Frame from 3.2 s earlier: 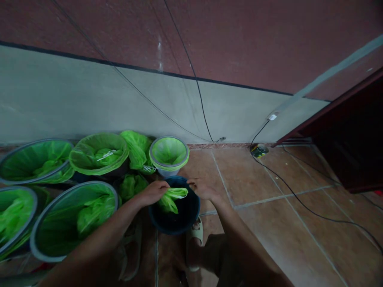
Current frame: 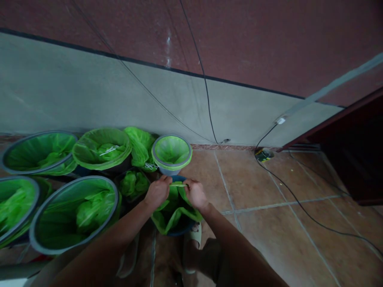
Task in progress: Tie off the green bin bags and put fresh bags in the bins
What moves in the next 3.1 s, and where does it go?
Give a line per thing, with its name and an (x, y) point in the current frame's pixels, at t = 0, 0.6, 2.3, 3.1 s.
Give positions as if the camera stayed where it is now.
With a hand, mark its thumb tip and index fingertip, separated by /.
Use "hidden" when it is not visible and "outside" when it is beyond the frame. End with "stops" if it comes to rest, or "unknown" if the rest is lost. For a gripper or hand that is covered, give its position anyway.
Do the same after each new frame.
left hand: (167, 187)/(170, 186) (166, 183)/(168, 181) (158, 180)/(159, 181) (154, 180)/(157, 180)
right hand: (186, 187)/(182, 186) (188, 187)/(187, 185) (191, 195)/(194, 184) (199, 192)/(199, 188)

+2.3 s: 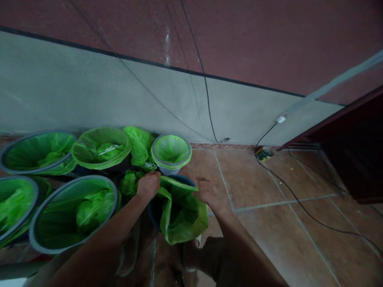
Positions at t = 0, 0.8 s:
right hand: (191, 194)/(194, 183) (198, 191)/(199, 186)

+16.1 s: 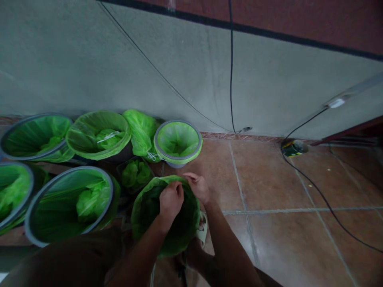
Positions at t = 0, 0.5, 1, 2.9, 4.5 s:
green plastic bin bag: (165, 217) (168, 219) (165, 209) (164, 199) (166, 204)
left hand: (177, 187)/(180, 186) (170, 183)/(170, 176) (165, 177)/(161, 164) (168, 164)/(168, 162) (165, 164)/(166, 171)
right hand: (187, 178)/(182, 176) (180, 185)/(176, 180) (193, 193)/(196, 189) (199, 189)/(203, 187) (175, 166)/(176, 169)

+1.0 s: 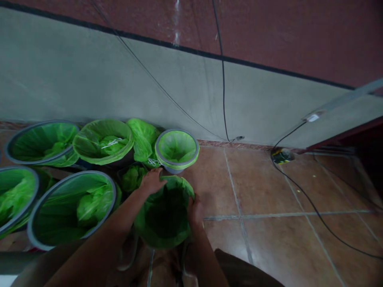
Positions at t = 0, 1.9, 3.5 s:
green plastic bin bag: (165, 212) (165, 202) (166, 207)
left hand: (166, 181)/(162, 169) (169, 169)/(169, 167) (167, 169)/(167, 176)
right hand: (192, 197)/(195, 194) (198, 193)/(201, 191) (176, 171)/(176, 174)

